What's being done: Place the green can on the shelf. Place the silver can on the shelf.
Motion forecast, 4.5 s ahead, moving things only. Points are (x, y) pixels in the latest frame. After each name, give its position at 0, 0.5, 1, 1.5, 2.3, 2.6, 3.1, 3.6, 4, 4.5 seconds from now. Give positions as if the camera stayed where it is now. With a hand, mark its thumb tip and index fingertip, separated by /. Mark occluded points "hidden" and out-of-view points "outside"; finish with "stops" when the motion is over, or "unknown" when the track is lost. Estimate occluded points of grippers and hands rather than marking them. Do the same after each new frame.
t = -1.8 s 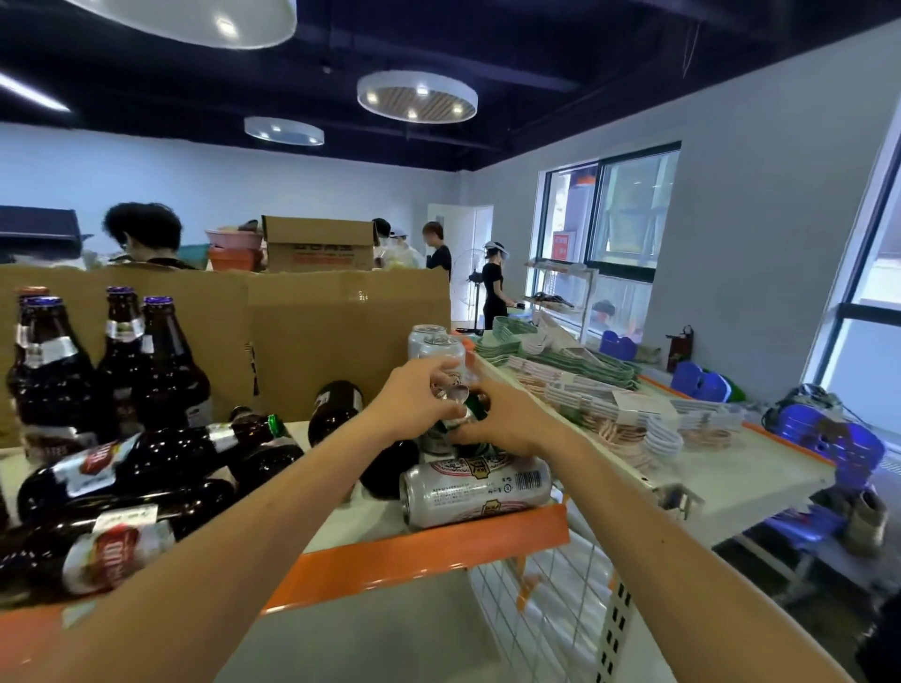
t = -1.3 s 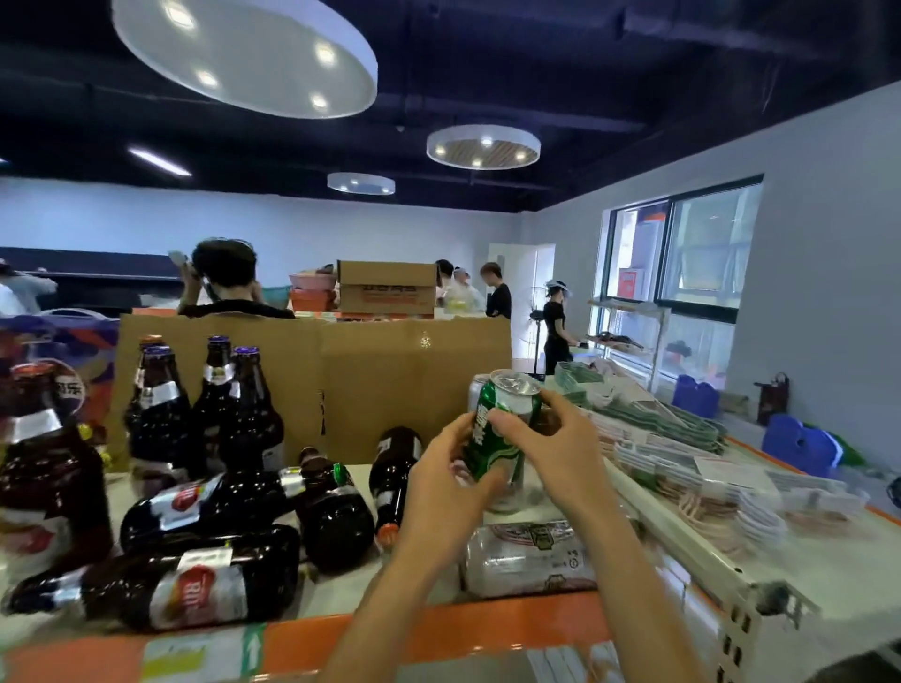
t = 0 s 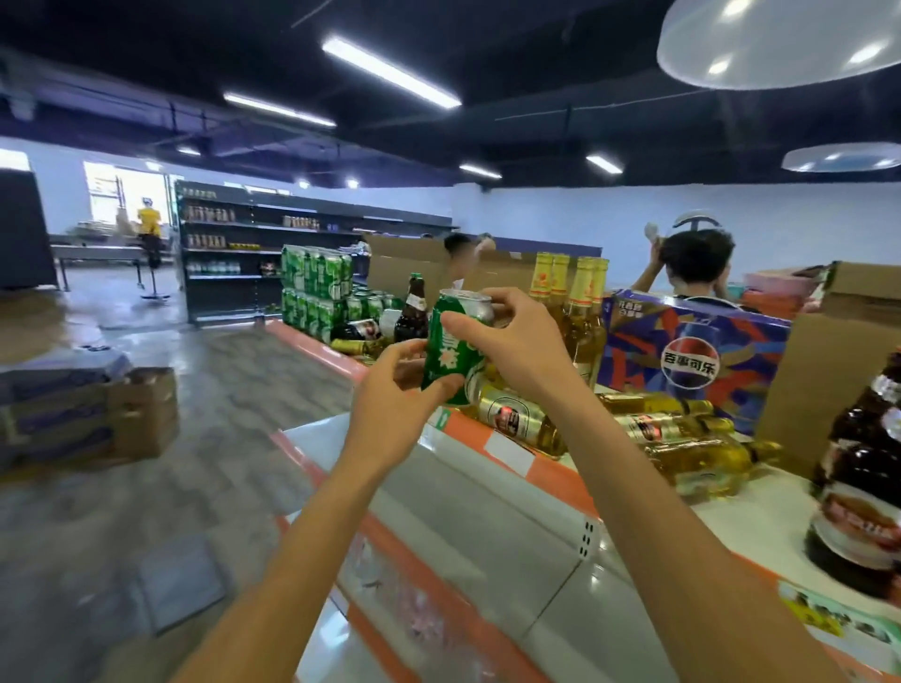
green beer can: (456, 346) (404, 296) (340, 262) (341, 253) (354, 272) (353, 274) (351, 272) hidden hidden hidden
left hand: (458, 378)/(430, 344) (412, 320)/(385, 291) (345, 279)/(328, 254) (346, 263)/(341, 250) (350, 284)/(346, 268) (349, 286)/(353, 260) (348, 275)/(355, 249) (332, 284)/(347, 262) (326, 354)/(348, 334) (319, 370)/(350, 331)
right hand: (448, 317)/(474, 296) (395, 272)/(416, 253) (320, 238)/(350, 235) (335, 237)/(347, 241) (343, 256)/(360, 269) (344, 257)/(355, 262) (348, 267)/(362, 263) (348, 277)/(350, 275) (352, 340)/(362, 336) (343, 345)/(386, 338)

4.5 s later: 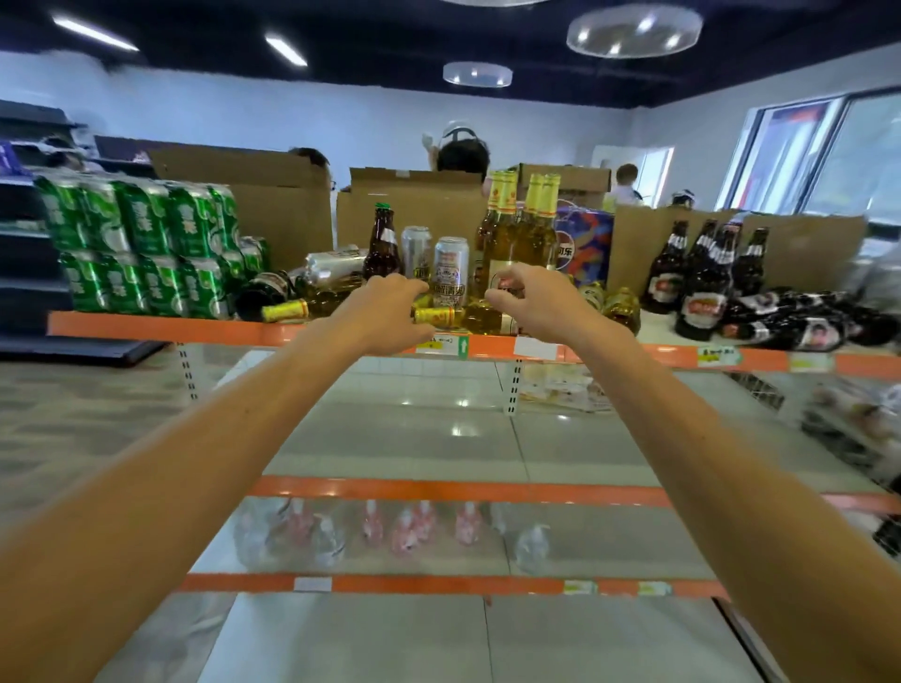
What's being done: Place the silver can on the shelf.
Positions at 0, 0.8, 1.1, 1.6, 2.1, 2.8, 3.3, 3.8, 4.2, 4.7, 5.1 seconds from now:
left hand: (435, 329)/(426, 279) (422, 375)/(420, 321) (437, 367)/(431, 308) (631, 372)/(624, 316) (859, 369)/(837, 318) outside outside outside outside outside outside
right hand: (483, 290)/(496, 274) (482, 346)/(503, 310) (491, 337)/(510, 301) (698, 362)/(708, 331) outside outside outside outside outside outside outside

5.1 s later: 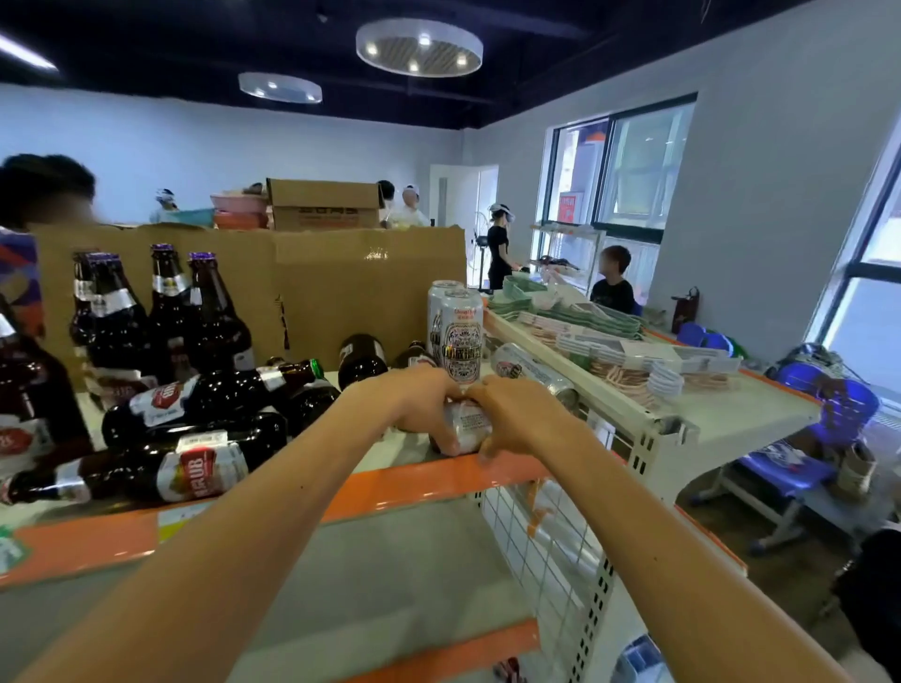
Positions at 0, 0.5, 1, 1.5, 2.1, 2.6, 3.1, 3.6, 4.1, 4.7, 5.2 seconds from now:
silver beer can: (466, 425) (469, 424) (468, 427) (502, 379) (481, 364) (480, 353) stops
silver beer can: (535, 376) (535, 376) (535, 376) (535, 376) (535, 376) (535, 376) (529, 372) (531, 353) (520, 346) (518, 336) (518, 336)
left hand: (459, 454)/(466, 410) (460, 453)/(459, 412) (462, 452)/(462, 409) (466, 338)/(447, 372) (477, 416)/(457, 409) (470, 411)/(455, 414) (582, 447)/(529, 456) (531, 454)/(533, 441) (534, 456)/(532, 442) (518, 426)/(506, 408) (254, 434)/(253, 415)
right hand: (477, 455)/(447, 387) (476, 453)/(457, 388) (474, 455)/(457, 389) (488, 371)/(503, 356) (463, 356)/(475, 342) (495, 384)/(511, 343) (530, 404)/(547, 383) (533, 356)/(553, 342) (499, 318)/(510, 291) (503, 244)/(508, 208) (274, 366)/(277, 335)

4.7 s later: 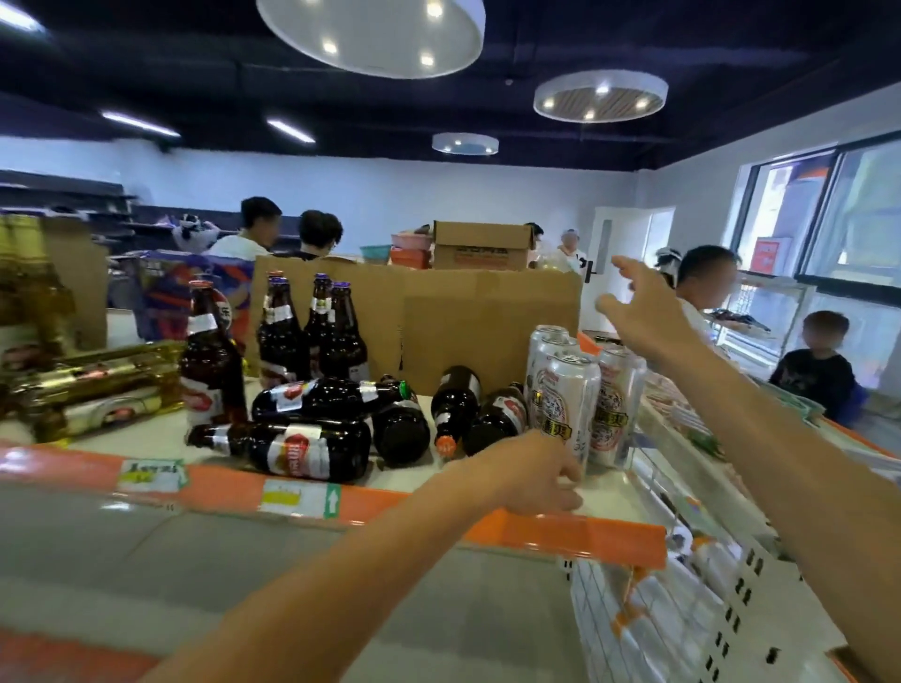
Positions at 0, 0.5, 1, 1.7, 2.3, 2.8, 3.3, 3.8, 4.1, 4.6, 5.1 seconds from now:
brown beer bottle with orange cap: (293, 449) (293, 449) (297, 451) (300, 432) (268, 409) (248, 403) (229, 397) stops
brown beer bottle with green cap: (321, 400) (321, 400) (302, 401) (290, 375) (304, 364) (294, 368) (279, 374) stops
brown beer bottle with blue cap: (400, 427) (400, 427) (400, 427) (400, 427) (400, 427) (400, 427) (400, 427) (392, 426) (391, 424) (352, 400) (301, 392)
left hand: (580, 492)/(576, 469) (333, 434)/(340, 419) (207, 462)/(213, 432) (195, 399)/(213, 394) (218, 329)/(246, 312) (252, 309)/(273, 293) (218, 293)/(263, 297) (287, 304)/(302, 302) (364, 445)/(348, 435) (355, 425)/(339, 432) (356, 434)/(340, 439)
right hand: (597, 295)/(610, 258) (367, 381)/(379, 356) (366, 417)/(360, 385) (330, 362)/(345, 343) (322, 341)/(330, 315) (292, 329)/(318, 299) (291, 321)/(311, 312) (356, 389)/(374, 398) (354, 385)/(383, 385) (331, 354)/(365, 351) (281, 356)/(322, 342)

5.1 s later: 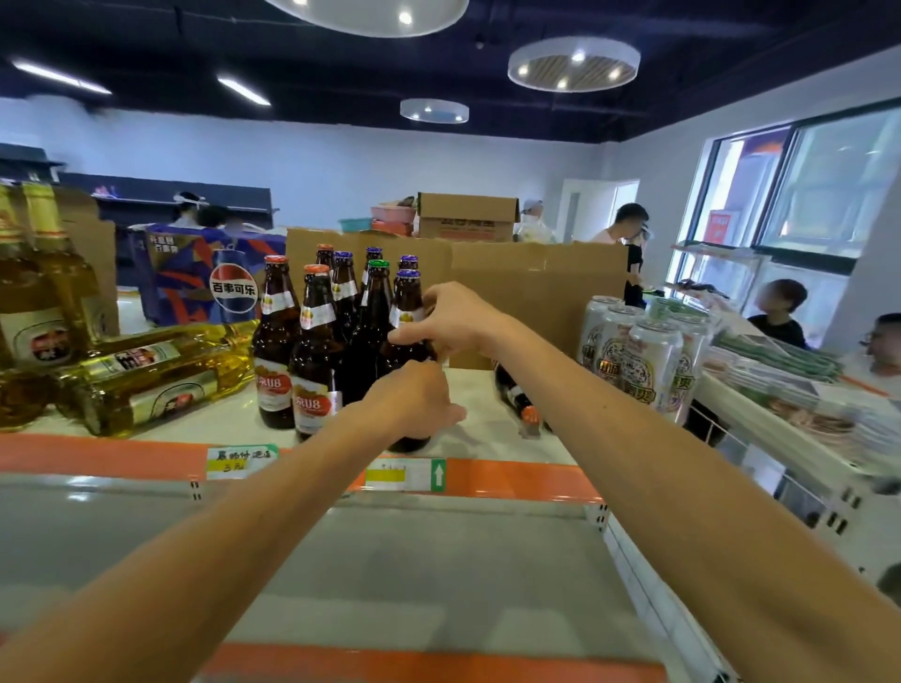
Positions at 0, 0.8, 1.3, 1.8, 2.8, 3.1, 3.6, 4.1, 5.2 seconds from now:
brown beer bottle with orange cap: (517, 390) (521, 366) (516, 345) (456, 343) (446, 340) stops
brown beer bottle with green cap: (569, 391) (569, 391) (569, 391) (569, 391) (549, 382) (522, 372) (514, 341) (474, 335) (463, 331)
left hand: (463, 408)/(439, 414) (477, 419)/(480, 405) (516, 395)/(494, 397) (521, 410)/(503, 397) (556, 387)/(524, 380) (522, 396)/(520, 378) (517, 390)/(508, 380) (512, 420)/(489, 384) (482, 339)/(470, 352)
right hand: (387, 333)/(413, 318) (520, 400)/(514, 379) (505, 301)/(510, 280) (440, 277)/(451, 269) (537, 343)/(537, 350) (516, 352)/(521, 368) (503, 312)/(513, 316) (457, 303)/(476, 287) (498, 232)/(502, 212)

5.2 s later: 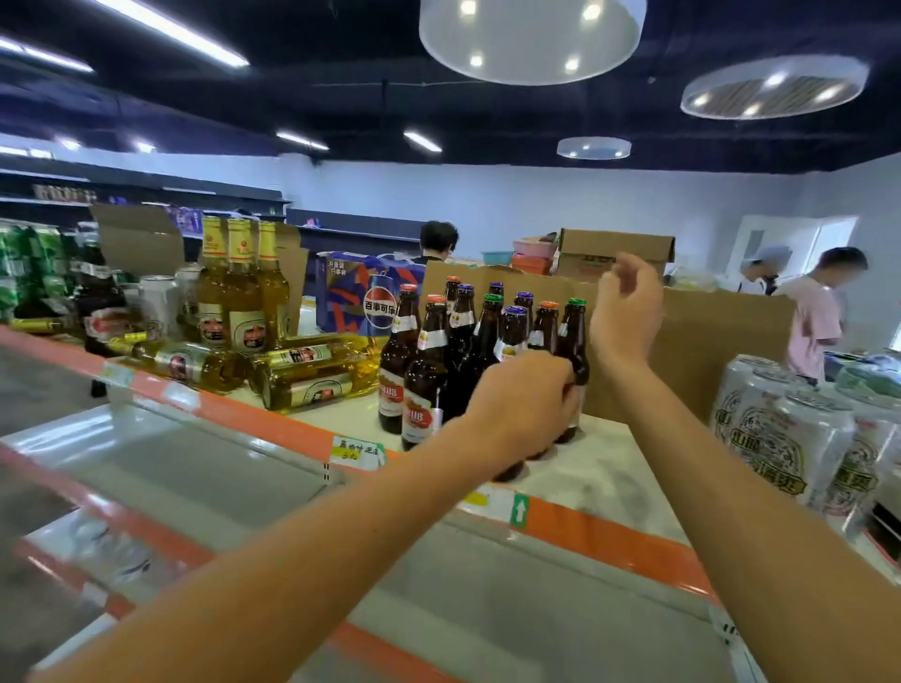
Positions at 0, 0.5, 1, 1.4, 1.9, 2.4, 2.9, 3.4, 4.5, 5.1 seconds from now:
silver beer can: (159, 307) (159, 307) (159, 307) (159, 307) (151, 303) (130, 270) (164, 295) (442, 458) (888, 481) (876, 506)
left hand: (575, 381)/(562, 393) (205, 348)/(200, 342) (74, 362)/(62, 361) (92, 343)/(78, 345) (126, 328)/(112, 331) (136, 309)/(146, 304) (165, 372)/(183, 344) (404, 611)/(428, 528) (859, 552)/(846, 539) (862, 579)/(837, 570)
right hand: (612, 276)/(620, 256) (234, 290)/(247, 269) (109, 309)/(129, 288) (131, 313)/(153, 294) (132, 302)/(179, 281) (105, 261)/(152, 233) (122, 275)/(192, 244) (384, 401)/(497, 385) (871, 439)/outside (865, 432)/outside

